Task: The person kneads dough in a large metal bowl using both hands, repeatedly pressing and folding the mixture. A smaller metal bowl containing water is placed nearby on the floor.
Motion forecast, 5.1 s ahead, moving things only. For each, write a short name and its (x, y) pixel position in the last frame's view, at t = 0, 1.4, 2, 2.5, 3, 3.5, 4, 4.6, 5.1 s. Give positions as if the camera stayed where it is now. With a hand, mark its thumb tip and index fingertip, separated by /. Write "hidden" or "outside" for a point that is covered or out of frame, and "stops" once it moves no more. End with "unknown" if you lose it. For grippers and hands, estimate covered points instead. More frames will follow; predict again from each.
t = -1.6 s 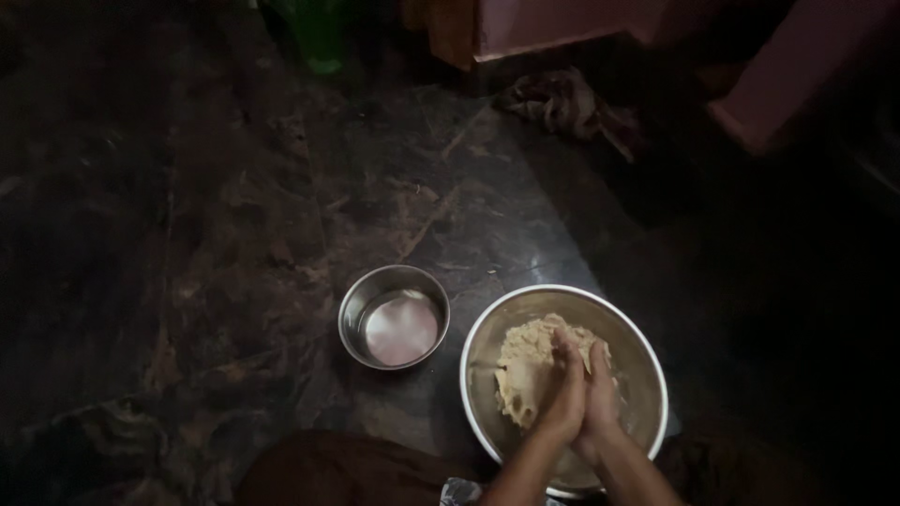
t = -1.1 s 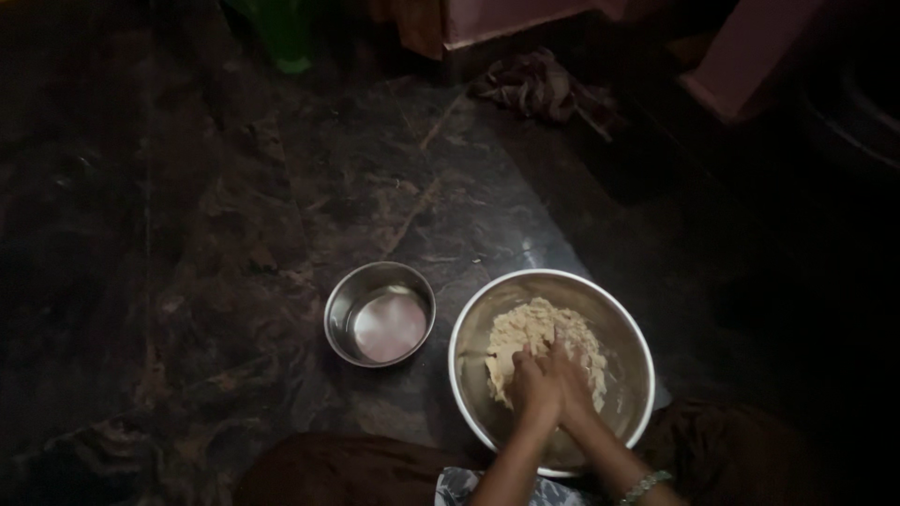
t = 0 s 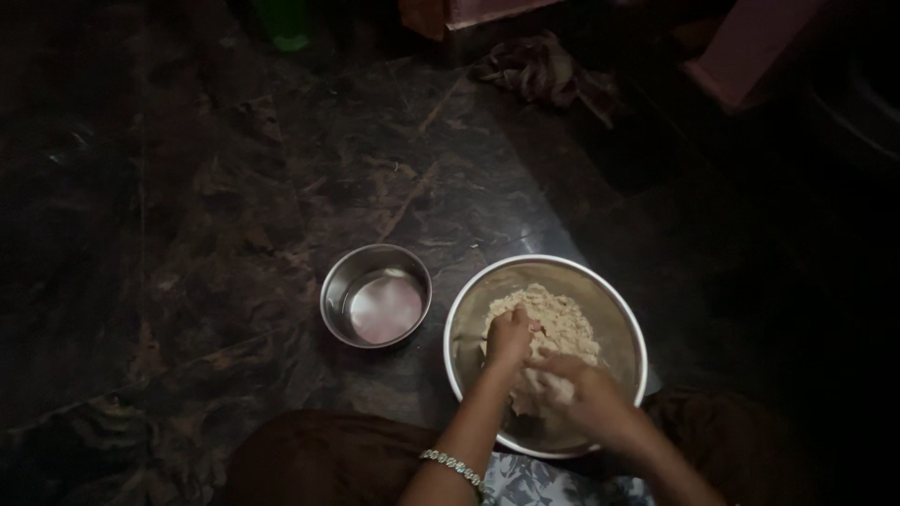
left hand: (522, 303)/(537, 325) (509, 326)/(527, 339) (550, 344)/(537, 339) (527, 338)/(540, 348) (582, 364)/(593, 374) (529, 320)/(537, 310) (565, 341)/(568, 325) (518, 310)/(534, 332) (566, 329)/(564, 333)
right hand: (525, 397)/(523, 364) (546, 310)/(525, 297) (518, 347)/(527, 315) (522, 395)/(508, 353) (618, 306)/(573, 297) (636, 315)/(553, 322) (565, 318)/(541, 335) (545, 348)/(575, 334) (591, 295)/(581, 300)

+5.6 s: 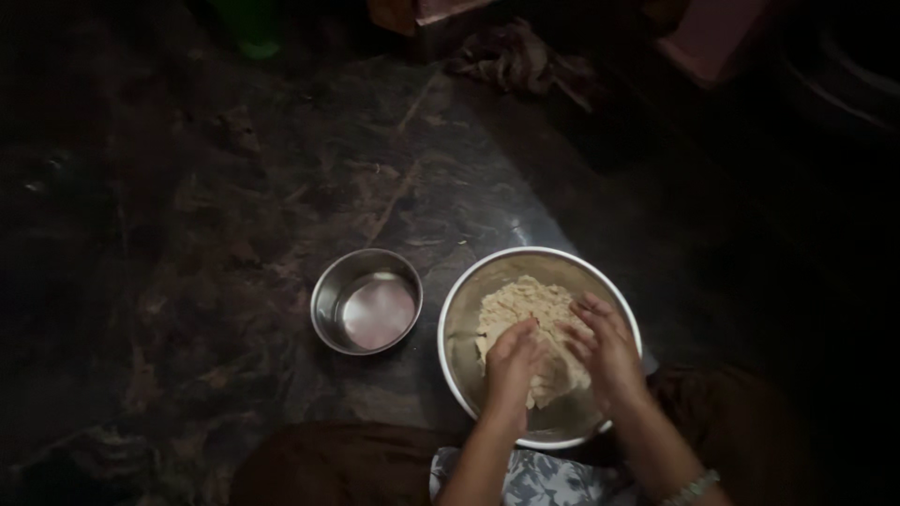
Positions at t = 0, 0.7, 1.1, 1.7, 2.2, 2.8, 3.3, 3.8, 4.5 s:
large metal bowl: (540, 347) (540, 347) (540, 347) (540, 347) (545, 339) (506, 344) (506, 350) (507, 355) (547, 343)
left hand: (530, 329)/(535, 311) (479, 276)/(475, 248) (450, 257)/(445, 250) (476, 300)/(468, 299) (494, 339)/(498, 320) (468, 343)/(485, 328) (476, 346)/(497, 321) (491, 350)/(502, 320) (456, 346)/(454, 332)
right hand: (589, 310)/(580, 297) (562, 347)/(553, 331) (527, 412)/(514, 393) (512, 389)/(502, 387) (620, 320)/(631, 326) (611, 365)/(613, 348) (626, 311)/(628, 312) (531, 363)/(526, 335) (548, 364)/(540, 350)

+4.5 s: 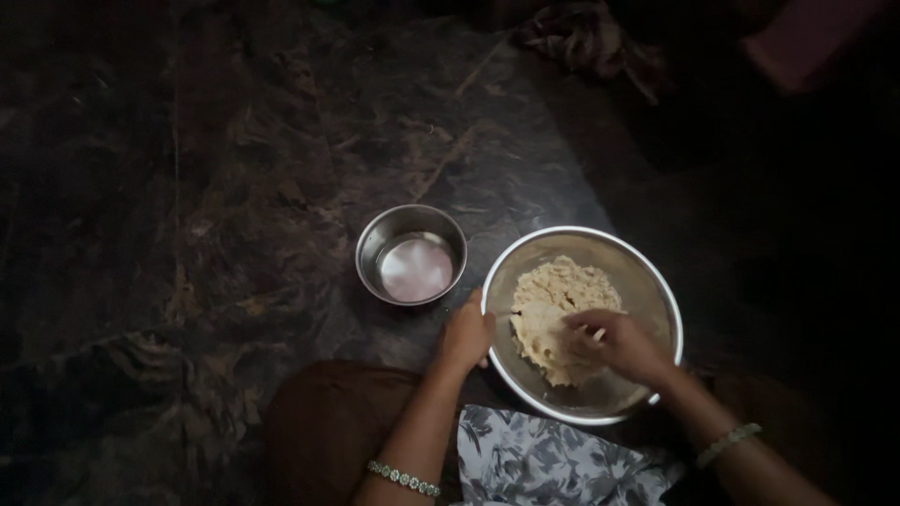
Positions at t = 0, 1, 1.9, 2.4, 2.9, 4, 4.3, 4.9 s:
large metal bowl: (582, 325) (589, 340) (589, 336) (588, 340) stops
pale dough: (564, 318) (571, 323) (569, 326) (569, 329) (569, 328) (565, 342) (564, 344) (557, 344)
left hand: (487, 315)/(486, 302) (503, 303)/(492, 296) (502, 302)/(491, 295) (505, 306)/(498, 263) (509, 301)/(504, 262) stops
right hand: (575, 346)/(567, 332) (559, 374)/(532, 331) (597, 360)/(583, 354) (570, 414)/(571, 332) (542, 364)/(565, 323) (609, 378)/(576, 363) (615, 319)/(631, 311) (553, 364)/(544, 315)

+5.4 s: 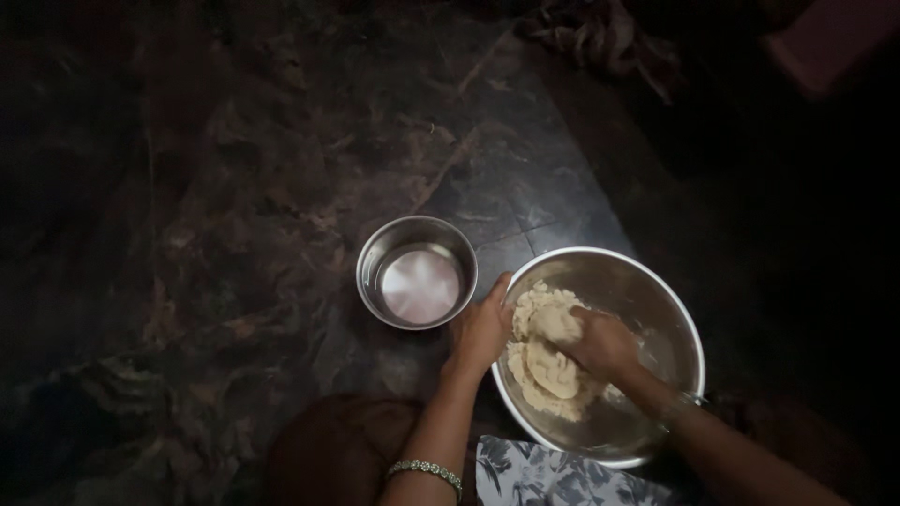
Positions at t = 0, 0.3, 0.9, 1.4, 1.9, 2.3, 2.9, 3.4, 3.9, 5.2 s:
right hand: (552, 347)/(569, 313) (614, 378)/(602, 364) (573, 394)/(547, 365) (567, 335)/(546, 330) (552, 360)/(571, 352) (587, 401)/(572, 344) (565, 349)/(572, 336) (586, 352)/(594, 340) (558, 417)/(557, 388) (582, 402)/(562, 350)

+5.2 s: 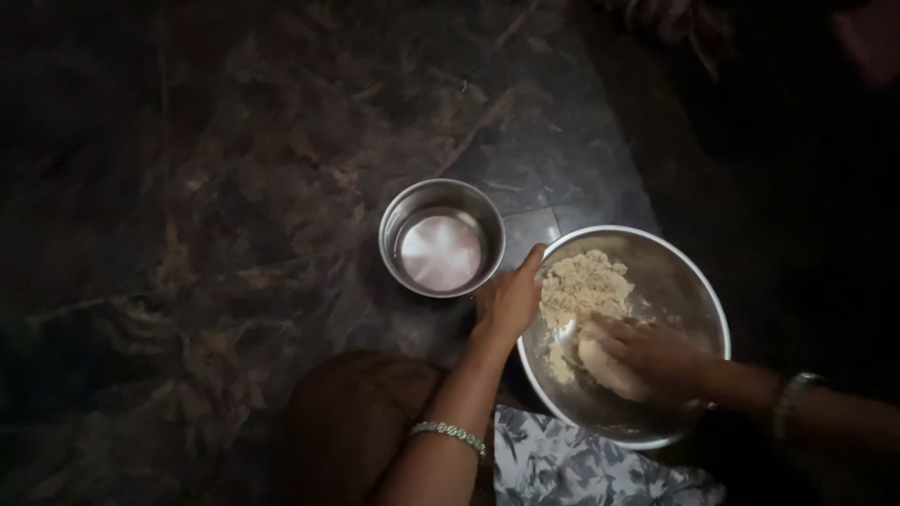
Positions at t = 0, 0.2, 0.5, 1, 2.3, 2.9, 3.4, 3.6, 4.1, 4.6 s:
right hand: (603, 384)/(585, 332) (579, 345)/(559, 324) (588, 315)/(596, 287) (549, 351)/(566, 316) (599, 340)/(593, 342) (588, 354)/(566, 330) (585, 343)/(594, 329) (614, 374)/(592, 344) (581, 399)/(581, 340) (587, 331)/(576, 320)

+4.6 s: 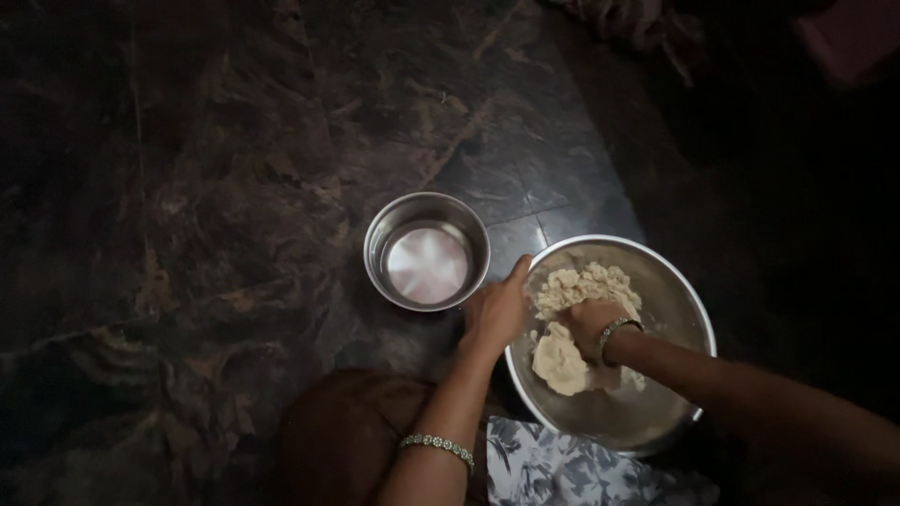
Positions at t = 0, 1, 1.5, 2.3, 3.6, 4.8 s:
pale dough: (577, 330) (586, 333) (579, 332) (583, 331) (596, 338) (589, 328)
right hand: (580, 335)/(569, 325) (562, 381)/(539, 325) (554, 342)/(545, 316) (573, 393)/(567, 359) (585, 403)/(596, 402) (537, 310)/(542, 292)

